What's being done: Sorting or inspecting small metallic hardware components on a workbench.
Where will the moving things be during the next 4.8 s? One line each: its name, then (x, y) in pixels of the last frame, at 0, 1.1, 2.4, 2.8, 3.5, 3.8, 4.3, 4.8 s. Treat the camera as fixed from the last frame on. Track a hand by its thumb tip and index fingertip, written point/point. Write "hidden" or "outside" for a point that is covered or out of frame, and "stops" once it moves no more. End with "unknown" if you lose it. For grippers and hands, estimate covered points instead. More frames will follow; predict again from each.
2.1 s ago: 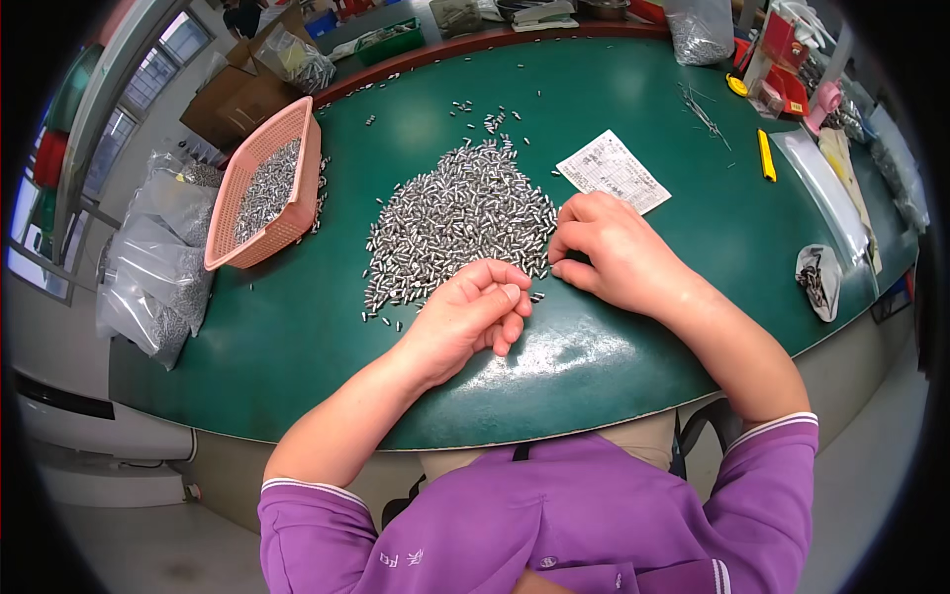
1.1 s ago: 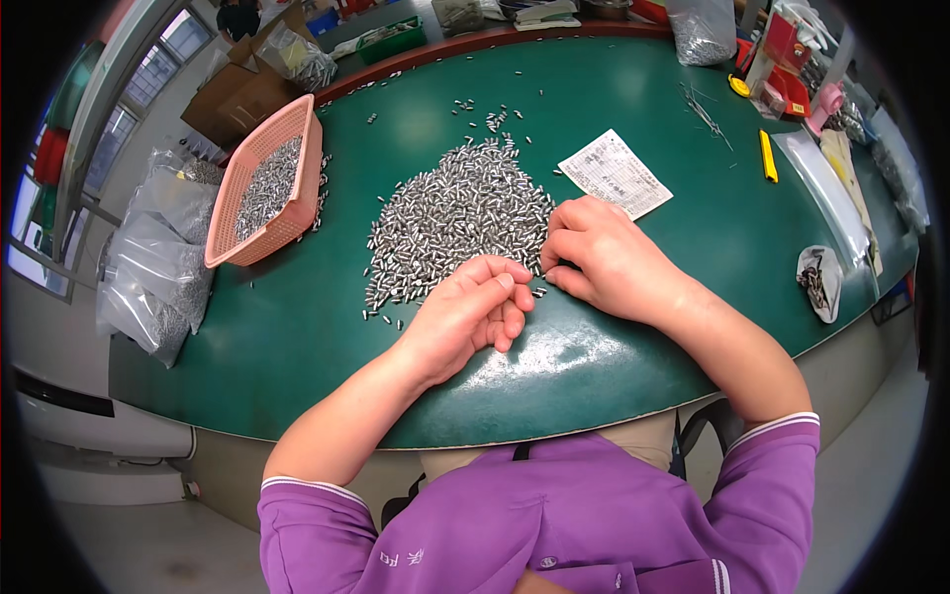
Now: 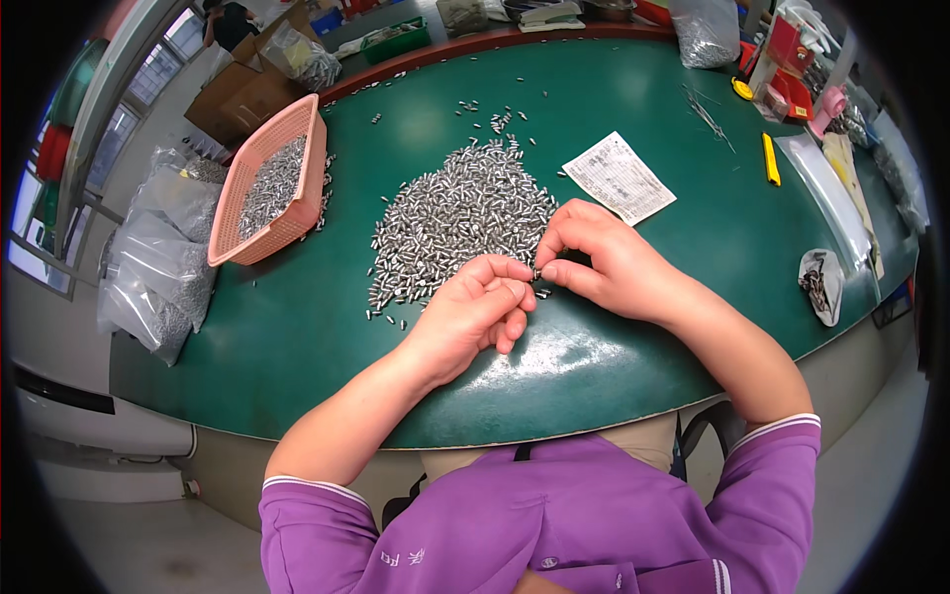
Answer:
left hand: (520, 281)/(530, 276) (523, 284)/(530, 282) (522, 283)/(531, 282) (502, 266)/(528, 276) (509, 270)/(527, 278) (516, 277)/(529, 283) (516, 276)/(533, 289) (496, 260)/(522, 268)

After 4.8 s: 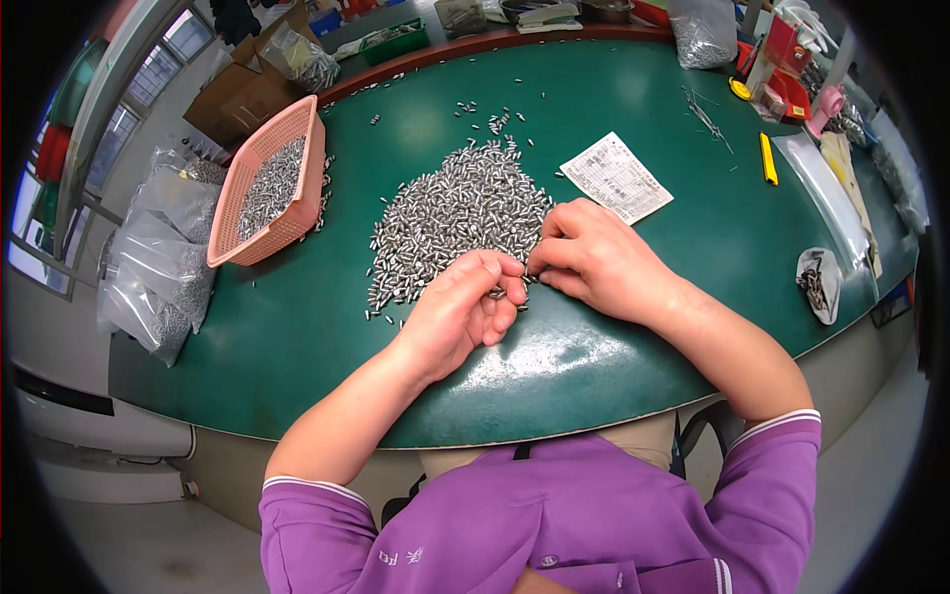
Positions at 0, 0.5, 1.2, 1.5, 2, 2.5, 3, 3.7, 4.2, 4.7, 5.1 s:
left hand: (494, 260)/(520, 268) (507, 272)/(521, 276) (503, 266)/(522, 272) (507, 271)/(521, 276) (513, 277)/(528, 289) (501, 265)/(523, 277) unknown
right hand: (552, 278)/(549, 267) (551, 280)/(551, 268) (549, 284)/(543, 272) (549, 280)/(549, 264) (550, 267)/(543, 250) (554, 272)/(549, 258) (562, 259)/(559, 247) (540, 283)/(534, 267) (565, 254)/(553, 232) (558, 253)/(547, 235) (574, 273)/(567, 261)

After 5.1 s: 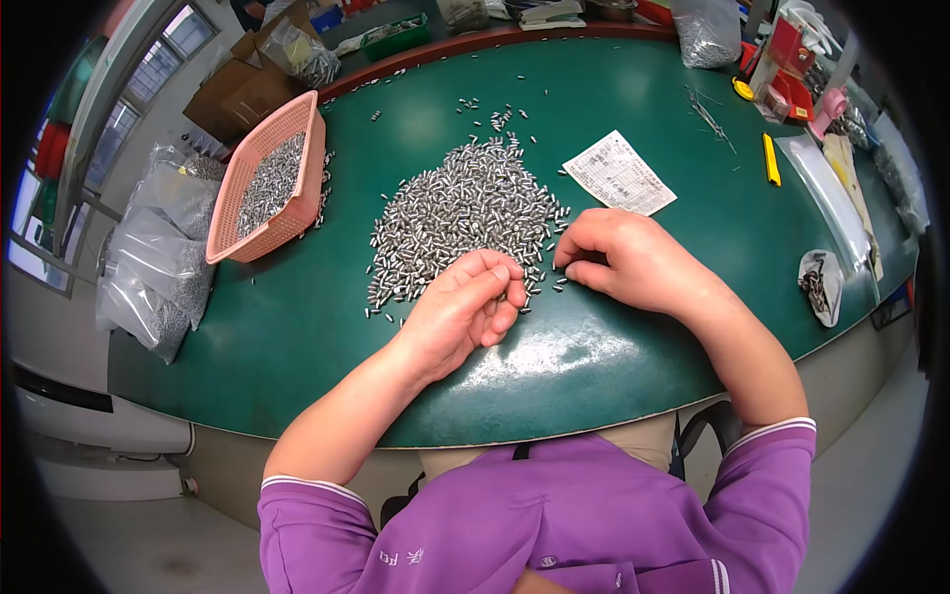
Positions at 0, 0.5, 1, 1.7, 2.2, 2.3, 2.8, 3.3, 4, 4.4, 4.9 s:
small silver metal pin: hidden hidden hidden hidden hidden hidden hidden (538, 266) (530, 287) (520, 281) hidden
left hand: (504, 266)/(517, 270) (519, 280)/(527, 274) (519, 276)/(530, 277) (530, 287)/(534, 287) (510, 271)/(531, 286) (509, 267)/(531, 281) (518, 279)/(525, 276) (522, 282)/(529, 280) (529, 287)/(532, 288) (512, 268)/(530, 279) (518, 277)/(527, 280)
right hand: (577, 273)/(570, 261) (553, 278)/(547, 265) (570, 286)/(563, 278) (547, 285)/(544, 271) (563, 267)/(556, 254) (563, 270)/(556, 257) (556, 275)/(553, 262) (551, 264)/(548, 251) (545, 288)/(542, 273) (564, 261)/(559, 249) (564, 270)/(564, 258)

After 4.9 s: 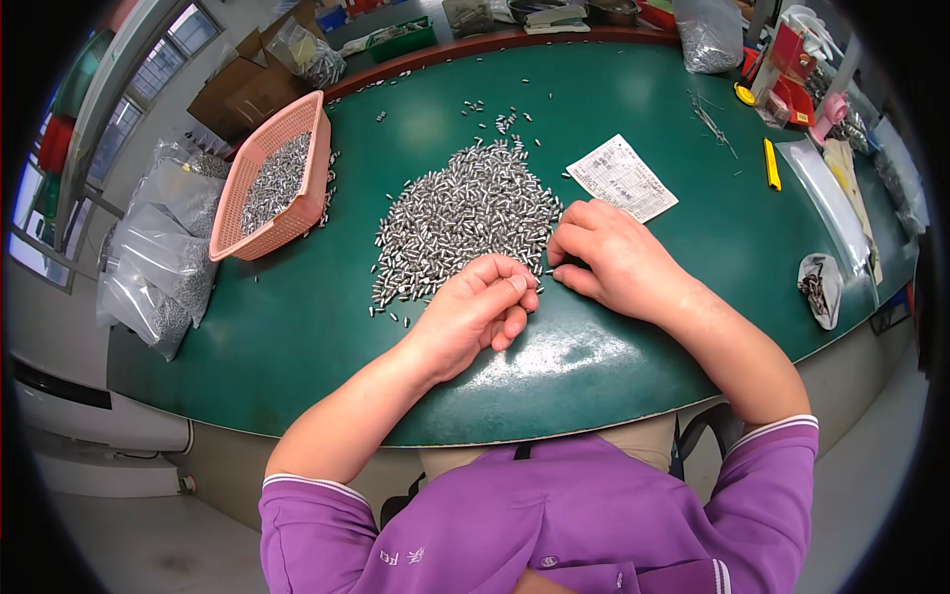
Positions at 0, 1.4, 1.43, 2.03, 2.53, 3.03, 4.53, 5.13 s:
left hand: (523, 278)/(531, 281) (529, 281)/(533, 284) (531, 282)/(533, 284) (502, 260)/(524, 271) (531, 284)/(538, 282) (526, 278)/(534, 275) (514, 267)/(529, 279) (519, 273)/(530, 282)
right hand: (567, 271)/(567, 259) (552, 279)/(550, 263) (551, 281)/(548, 265) (562, 277)/(554, 266) (546, 286)/(541, 270) (546, 276)/(542, 266) (560, 267)/(558, 256) (558, 267)/(545, 250)

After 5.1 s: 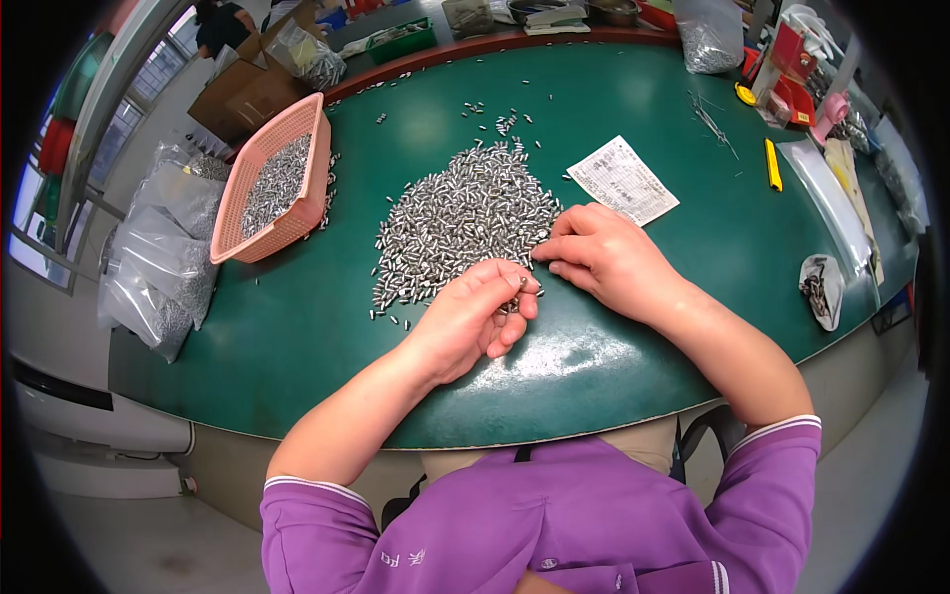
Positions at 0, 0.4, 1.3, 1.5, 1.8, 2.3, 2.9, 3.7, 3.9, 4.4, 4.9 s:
handful of small metal pins: (508, 306) (508, 301) (503, 303) (494, 282) (499, 287) (501, 299) (492, 282) (494, 292) stops
left hand: (519, 276)/(530, 285) (509, 268)/(529, 279) (510, 270)/(529, 280) (517, 277)/(528, 275) (528, 286)/(533, 282) (501, 263)/(521, 276) (517, 277)/(522, 275) (488, 256)/(517, 271) (485, 253)/(513, 266) (528, 288)/(528, 276) (495, 260)/(518, 270)
right hand: (558, 269)/(545, 252) (560, 269)/(560, 256) (556, 295)/(554, 283) (549, 280)/(548, 269) (544, 283)/(540, 273) (554, 290)/(547, 276) (546, 277)/(545, 267) (550, 296)/(545, 286) (548, 303)/(546, 292) (543, 278)/(536, 268) (553, 280)/(547, 268)

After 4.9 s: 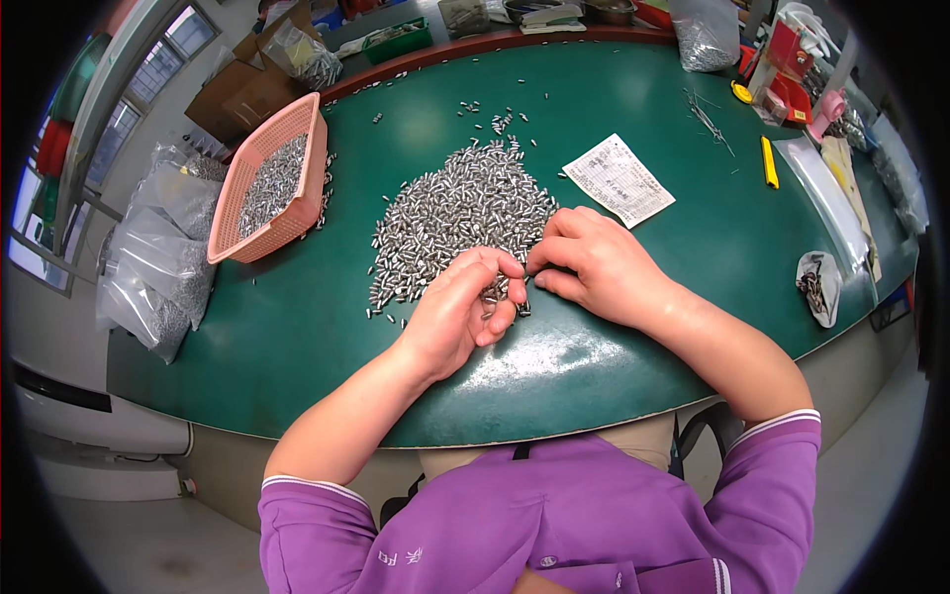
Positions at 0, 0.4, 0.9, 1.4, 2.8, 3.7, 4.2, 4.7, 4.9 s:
small silver metal pin: hidden (527, 273) (504, 276) hidden hidden hidden hidden hidden hidden
left hand: (491, 258)/(514, 268) (516, 276)/(518, 273) (503, 264)/(519, 273) (521, 281)/(527, 280) (508, 266)/(526, 276) (505, 269)/(526, 280) (497, 265)/(513, 275) (505, 266)/(515, 273) (512, 275)/(521, 270)
right hand: (549, 278)/(543, 266) (543, 270)/(542, 259) (552, 267)/(547, 256) (538, 285)/(534, 269) (553, 282)/(544, 270) (570, 242)/(551, 223) (558, 263)/(542, 247) (561, 265)/(559, 257) (548, 263)/(551, 259)

